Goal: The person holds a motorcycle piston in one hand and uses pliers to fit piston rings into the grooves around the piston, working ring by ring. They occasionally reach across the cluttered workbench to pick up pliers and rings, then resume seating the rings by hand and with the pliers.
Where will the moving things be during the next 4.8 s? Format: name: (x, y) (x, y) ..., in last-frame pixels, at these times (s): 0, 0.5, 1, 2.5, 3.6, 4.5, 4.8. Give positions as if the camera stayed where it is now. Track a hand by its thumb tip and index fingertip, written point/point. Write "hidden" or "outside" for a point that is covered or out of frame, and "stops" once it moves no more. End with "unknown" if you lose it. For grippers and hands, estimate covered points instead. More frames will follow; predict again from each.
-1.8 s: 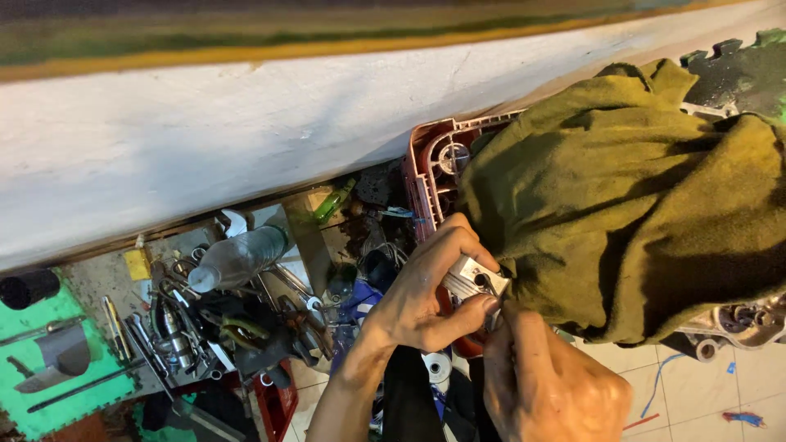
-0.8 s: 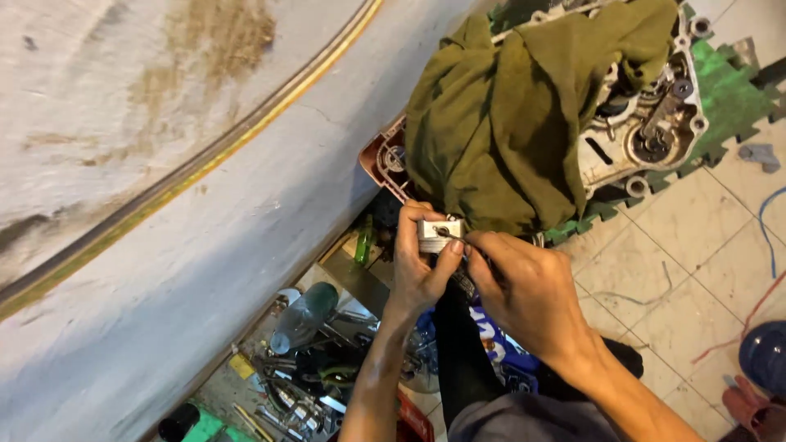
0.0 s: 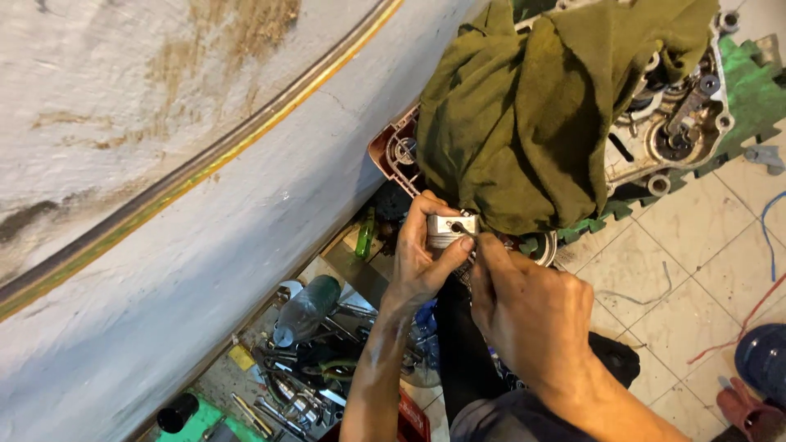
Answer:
right hand: (472, 261)/(479, 236) (480, 260)/(482, 239) (481, 260)/(485, 240) (481, 253)/(506, 264) (483, 260)/(500, 260) (481, 266)/(497, 269) (478, 270)/(495, 273)

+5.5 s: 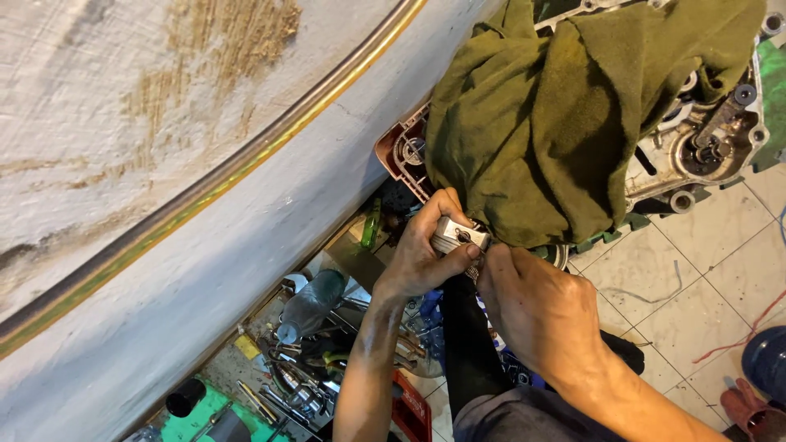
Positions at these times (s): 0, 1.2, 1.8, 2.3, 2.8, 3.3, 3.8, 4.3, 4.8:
silver motorcycle piston: (459, 238) (462, 231) (462, 237) (462, 237) (460, 234) (457, 238) (456, 236) (434, 228) (390, 231)
small thin screwdriver: (479, 249) (481, 239) (480, 244) (480, 245) (478, 244) (472, 246) (477, 245) (470, 233) (422, 216)
left hand: (479, 250)/(464, 225) (478, 239)/(463, 218) (475, 245)/(467, 226) (478, 246)/(467, 224) (472, 240)/(465, 221) (470, 246)/(462, 226) (472, 247)/(463, 223) (451, 242)/(424, 198) (380, 241)/(374, 199)
right hand: (482, 271)/(500, 274) (479, 262)/(502, 269) (481, 268)/(502, 271) (480, 270)/(500, 274) (482, 269)/(499, 267) (473, 269)/(493, 270) (488, 271)/(503, 264) (544, 257)/(499, 208) (496, 218)/(440, 191)

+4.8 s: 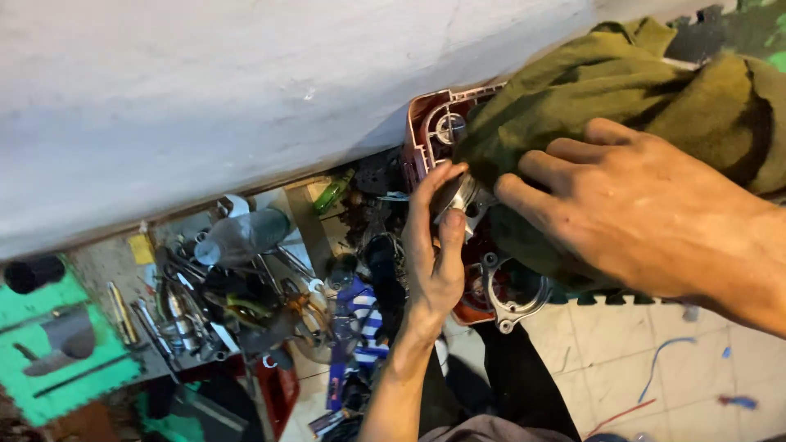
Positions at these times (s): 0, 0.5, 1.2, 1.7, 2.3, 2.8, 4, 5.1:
silver motorcycle piston: (459, 203) (454, 213) (461, 221) (461, 220) (459, 206) (463, 205) (464, 215) (473, 215)
small thin screwdriver: (491, 199) (489, 207) (490, 212) (491, 210) hidden hidden (497, 205) (511, 206)
left hand: (454, 209)/(444, 163) (474, 221)/(457, 178) (501, 222)/(483, 185) (499, 222)/(480, 181) (472, 241)/(476, 183) (476, 237)/(470, 173) (493, 214)/(475, 177) (508, 219)/(489, 179)
right hand: (576, 226)/(523, 180) (536, 231)/(516, 192) (546, 238)/(514, 203) (540, 237)/(524, 209) (553, 232)/(518, 188) (506, 219)/(534, 186) (554, 231)/(524, 191) (565, 232)/(529, 196)

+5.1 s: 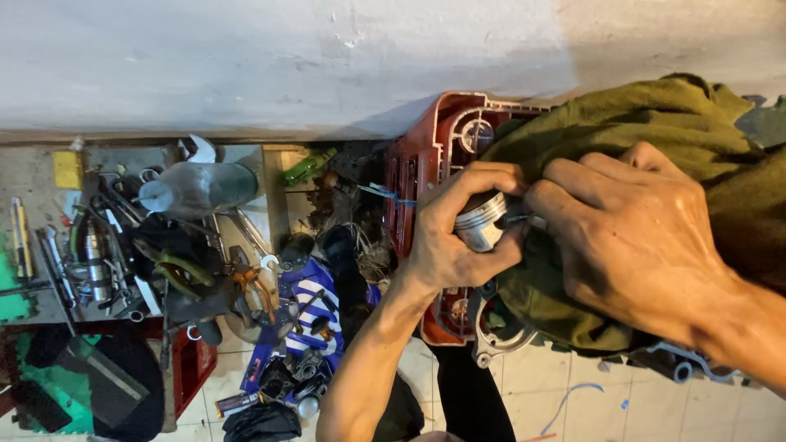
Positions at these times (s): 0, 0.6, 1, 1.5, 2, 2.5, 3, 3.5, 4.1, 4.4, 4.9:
small thin screwdriver: (521, 219) (521, 218) (518, 216) (516, 212) (513, 208) (510, 206) (510, 214) hidden hidden hidden hidden
left hand: (517, 231)/(511, 186) (518, 228)/(502, 189) (518, 223)/(503, 184) (516, 238)/(514, 184) (501, 238)/(497, 185) (511, 216)/(488, 185) (517, 222)/(492, 183) (516, 220)/(499, 179) (517, 213)/(507, 168) (516, 211)/(504, 175) (522, 219)/(516, 178)
right hand: (571, 254)/(544, 212) (557, 246)/(544, 211) (566, 256)/(543, 198) (570, 235)/(539, 182) (561, 239)/(547, 192) (572, 251)/(550, 185) (562, 244)/(545, 198) (555, 229)/(554, 193) (572, 215)/(554, 176) (562, 227)/(560, 194) (571, 225)/(562, 186)

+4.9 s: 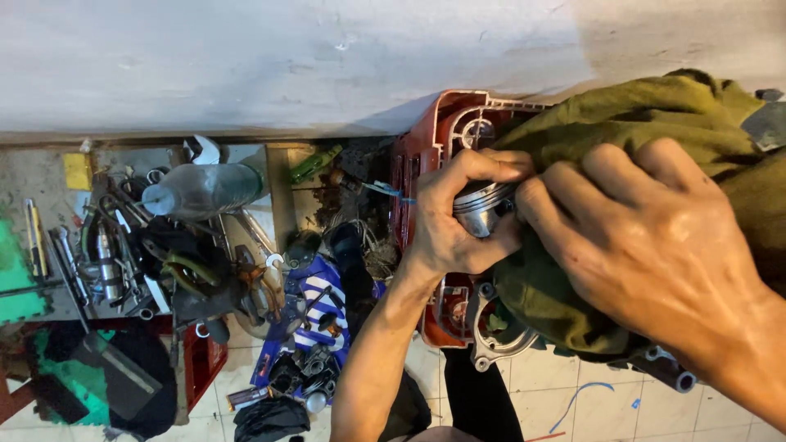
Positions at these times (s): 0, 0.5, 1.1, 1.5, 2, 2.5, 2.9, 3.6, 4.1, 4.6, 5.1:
silver motorcycle piston: (484, 207) (479, 197) (465, 200) (471, 179) (464, 207) (461, 249) (453, 261) (455, 257) (491, 196) stops
small thin screwdriver: hidden hidden hidden hidden (538, 254) (555, 270) (544, 293) (530, 325) (377, 405) (265, 439) (213, 363)
left hand: (518, 217)/(512, 176) (514, 198)/(492, 166) (488, 214)/(492, 172) (490, 183)/(490, 167) (508, 231)/(478, 184) (524, 255)/(498, 214) (525, 277)/(504, 222) (527, 265)/(494, 225) (356, 368)/(361, 355) (286, 387)/(287, 379) (220, 332)/(226, 327)
right hand: (566, 223)/(557, 184) (562, 209)/(548, 183) (558, 224)/(542, 191) (561, 219)/(547, 186) (532, 291)/(539, 276) (558, 295)/(567, 279) (559, 303)/(559, 244) (535, 339)/(543, 325) (362, 390)/(359, 378) (275, 410)/(273, 401) (227, 352)/(221, 341)

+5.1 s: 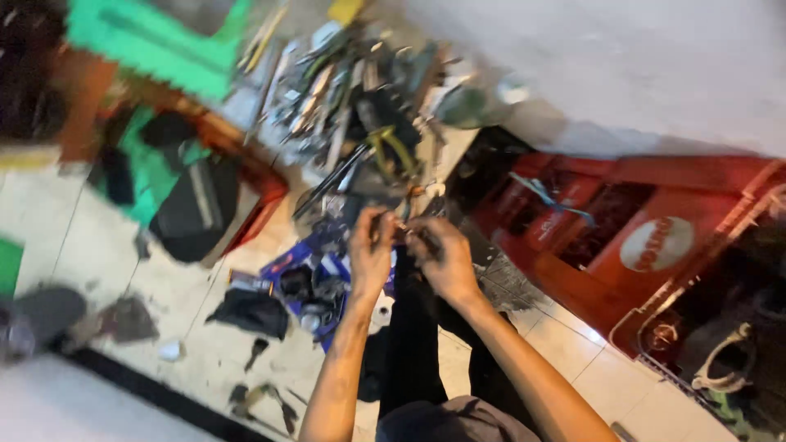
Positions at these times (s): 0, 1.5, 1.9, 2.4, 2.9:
silver motorcycle piston: (689, 262) (689, 262) (689, 262) (689, 262) (629, 244)
small thin screwdriver: (424, 241) (333, 206) stops
needle-nose pliers with yellow-green handles: (387, 147) (389, 219) (472, 319) outside outside
left hand: (398, 217)/(396, 216) (397, 244)/(386, 230) (451, 329)/(440, 306) outside outside
right hand: (410, 240)/(411, 226) (461, 281)/(467, 261) (461, 363)/(473, 332) outside outside

